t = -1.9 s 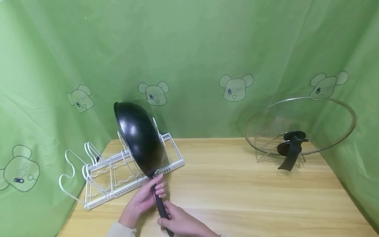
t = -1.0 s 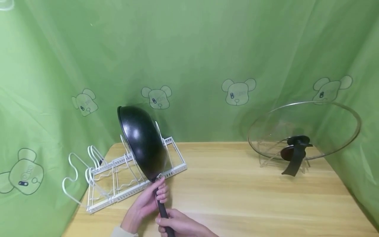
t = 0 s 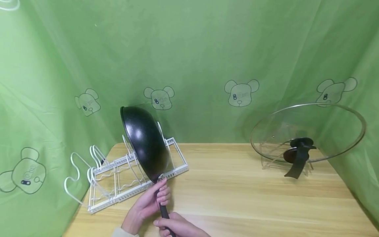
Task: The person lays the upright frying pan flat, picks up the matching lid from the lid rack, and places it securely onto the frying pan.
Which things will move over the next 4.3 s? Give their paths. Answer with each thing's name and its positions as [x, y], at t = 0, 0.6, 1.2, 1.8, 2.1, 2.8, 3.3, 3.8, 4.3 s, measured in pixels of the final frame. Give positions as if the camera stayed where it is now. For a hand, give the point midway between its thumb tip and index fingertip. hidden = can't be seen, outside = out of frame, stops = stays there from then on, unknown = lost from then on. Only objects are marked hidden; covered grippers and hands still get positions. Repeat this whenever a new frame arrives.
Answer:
black frying pan: [145, 144] [145, 144] [146, 144] [146, 144] [146, 144] [146, 144] [144, 143] [141, 140] [137, 137]

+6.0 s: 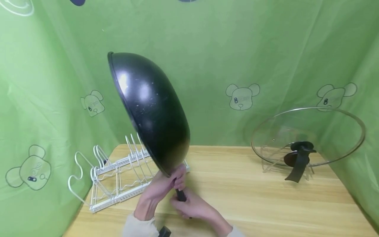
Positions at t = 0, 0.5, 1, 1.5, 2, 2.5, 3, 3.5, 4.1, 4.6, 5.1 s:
black frying pan: [152, 113] [161, 115] [170, 114] [185, 112] [192, 112] [206, 114] [210, 118] [210, 118] [218, 117] [218, 114] [221, 113]
left hand: [191, 170] [194, 172] [199, 171] [207, 170] [212, 172] [219, 176] [222, 178] [225, 180] [228, 182] [225, 183] [228, 185]
right hand: [184, 204] [185, 203] [189, 202] [193, 200] [195, 203] [201, 205] [205, 208] [207, 209] [209, 213] stops

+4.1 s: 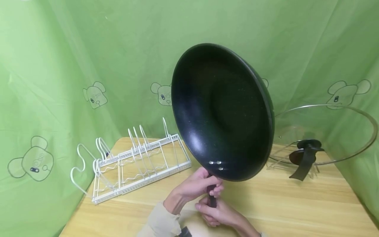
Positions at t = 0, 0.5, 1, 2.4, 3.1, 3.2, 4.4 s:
black frying pan: [223, 113] [223, 109] [226, 109] [209, 107] [208, 109] stops
left hand: [231, 180] [228, 180] [231, 183] [223, 175] [225, 182] stops
right hand: [211, 209] [214, 212] [214, 212] [210, 208] [208, 214] [208, 214] [207, 224]

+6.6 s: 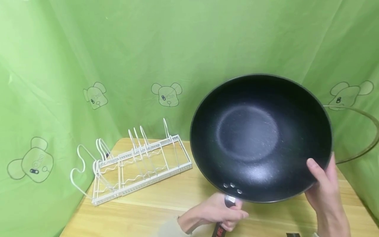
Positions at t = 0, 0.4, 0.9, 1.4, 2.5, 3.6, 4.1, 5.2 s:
black frying pan: [258, 139] [267, 144] [266, 147] [270, 139] [256, 154] [256, 182] [256, 180] [246, 186]
left hand: [246, 214] [249, 218] [252, 221] [235, 212] [206, 204] [194, 209] [195, 198] [191, 183]
right hand: [322, 149] [325, 151] [326, 152] [330, 152] [317, 153] [310, 158] [309, 158] [293, 166]

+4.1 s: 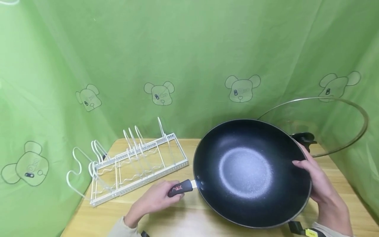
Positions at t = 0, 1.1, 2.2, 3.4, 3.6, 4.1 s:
black frying pan: [250, 173] [241, 179] [236, 179] stops
left hand: [191, 194] [188, 180] [187, 175] [187, 170] [186, 170] [183, 172]
right hand: [300, 149] [286, 158] [279, 161] [278, 164] stops

